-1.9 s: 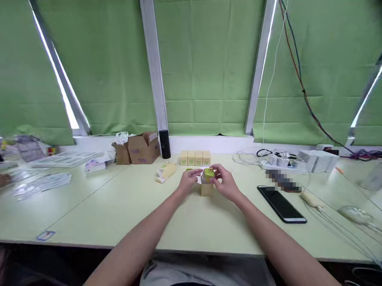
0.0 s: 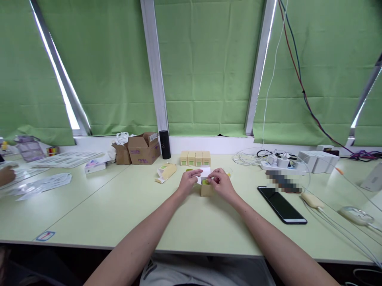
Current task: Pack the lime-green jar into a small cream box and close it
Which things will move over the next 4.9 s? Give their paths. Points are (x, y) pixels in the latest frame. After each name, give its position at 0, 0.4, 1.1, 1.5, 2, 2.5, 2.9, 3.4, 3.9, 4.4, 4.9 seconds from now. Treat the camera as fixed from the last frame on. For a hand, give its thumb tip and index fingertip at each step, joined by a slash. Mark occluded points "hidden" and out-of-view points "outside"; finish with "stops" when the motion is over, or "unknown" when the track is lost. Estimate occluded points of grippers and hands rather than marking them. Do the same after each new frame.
left hand: (196, 181)/(203, 172) (197, 181)/(203, 172) (199, 177)/(204, 173) (202, 178)/(203, 173) (206, 180)/(202, 173) stops
right hand: (208, 179)/(207, 181) (210, 178)/(208, 180) (218, 177)/(216, 172) (217, 178)/(216, 171) (216, 177)/(217, 171) (218, 179)/(217, 171) (212, 177)/(215, 172) (208, 178)/(213, 174) stops

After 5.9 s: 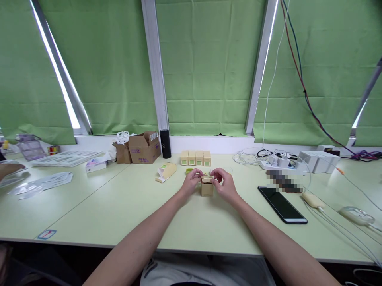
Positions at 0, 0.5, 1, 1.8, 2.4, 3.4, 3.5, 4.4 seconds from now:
left hand: (204, 179)/(202, 176) (206, 175)/(203, 175) (207, 178)/(203, 175) (206, 180)/(204, 175) (206, 181)/(203, 175) (202, 177)/(201, 172) (201, 179)/(202, 172) (195, 179)/(197, 174)
right hand: (213, 181)/(212, 178) (213, 182)/(213, 181) (213, 183)/(213, 183) (213, 184)/(214, 185) (213, 184)/(214, 186) (217, 180)/(215, 175) (215, 182)/(213, 176) (220, 180)/(216, 172)

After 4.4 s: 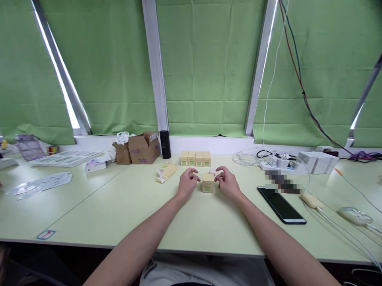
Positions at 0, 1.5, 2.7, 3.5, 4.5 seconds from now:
small cream box: (208, 184) (209, 171) (217, 163) (215, 160) (214, 158)
right hand: (220, 180)/(216, 173) (214, 172)/(212, 166) (219, 169)/(217, 168) (215, 169)/(214, 165) (217, 166)/(215, 161)

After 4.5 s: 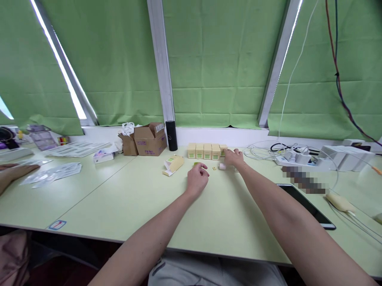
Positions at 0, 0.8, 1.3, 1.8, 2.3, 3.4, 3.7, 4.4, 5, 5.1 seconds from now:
lime-green jar cap: hidden (198, 165) (198, 165) (200, 165) (219, 171) (223, 171) stops
left hand: (204, 175)/(207, 171) (194, 167)/(195, 160) (196, 169)/(195, 158) (199, 169)/(199, 163) (215, 178)/(218, 169) (218, 177)/(219, 166) (218, 176)/(218, 164) (215, 172)/(216, 167) (216, 169)/(217, 172) (217, 169)/(217, 173)
right hand: (227, 159)/(224, 153) (224, 173)/(221, 172) (222, 181)/(220, 178) (222, 182)/(220, 178) (221, 179)/(221, 168) (225, 178)/(224, 165) (225, 176)/(225, 165) (226, 170)/(224, 164) (223, 175)/(223, 164) (223, 175)/(223, 164)

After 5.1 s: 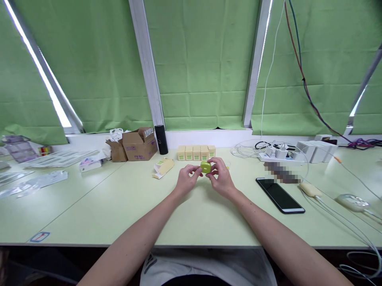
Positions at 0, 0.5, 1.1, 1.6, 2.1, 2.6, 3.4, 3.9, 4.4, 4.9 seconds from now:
lime-green jar cap: (205, 167) (206, 167) (206, 167) (206, 168) (200, 169) (196, 166) (197, 165) (198, 167) (201, 169) (202, 169)
tiny yellow-green piece: hidden hidden hidden hidden hidden hidden hidden (208, 167) (218, 165) (211, 169)
left hand: (202, 169)/(203, 173) (201, 168)/(202, 179) (201, 173)/(200, 176) (204, 174)/(206, 163) (202, 175)/(203, 164) (199, 171)/(195, 161) (200, 169)/(194, 161) (202, 170)/(197, 162) (204, 173)/(201, 164) (204, 173)/(201, 165)
right hand: (208, 174)/(207, 163) (207, 173)/(208, 163) (207, 172)/(208, 164) (206, 171)/(206, 165) (207, 169)/(208, 166) (210, 174)/(204, 174) (212, 179)/(208, 180) (210, 165)/(209, 166) (216, 159)/(220, 167) (213, 163)/(216, 162)

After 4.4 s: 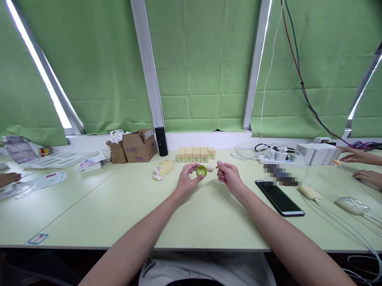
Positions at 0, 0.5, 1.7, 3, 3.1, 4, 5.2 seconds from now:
tiny yellow-green piece: (217, 167) (210, 171) hidden hidden hidden hidden hidden
left hand: (204, 175)/(200, 166) (204, 175)/(201, 167) (207, 180)/(205, 169) (207, 182)/(207, 171) (207, 182)/(207, 172) (203, 174)/(201, 166) (202, 173)/(202, 175)
right hand: (216, 161)/(219, 169) (213, 165)/(215, 164) (209, 172)/(207, 173) (210, 175)/(208, 179) (210, 175)/(207, 179) (211, 178)/(203, 165) (209, 178)/(203, 170)

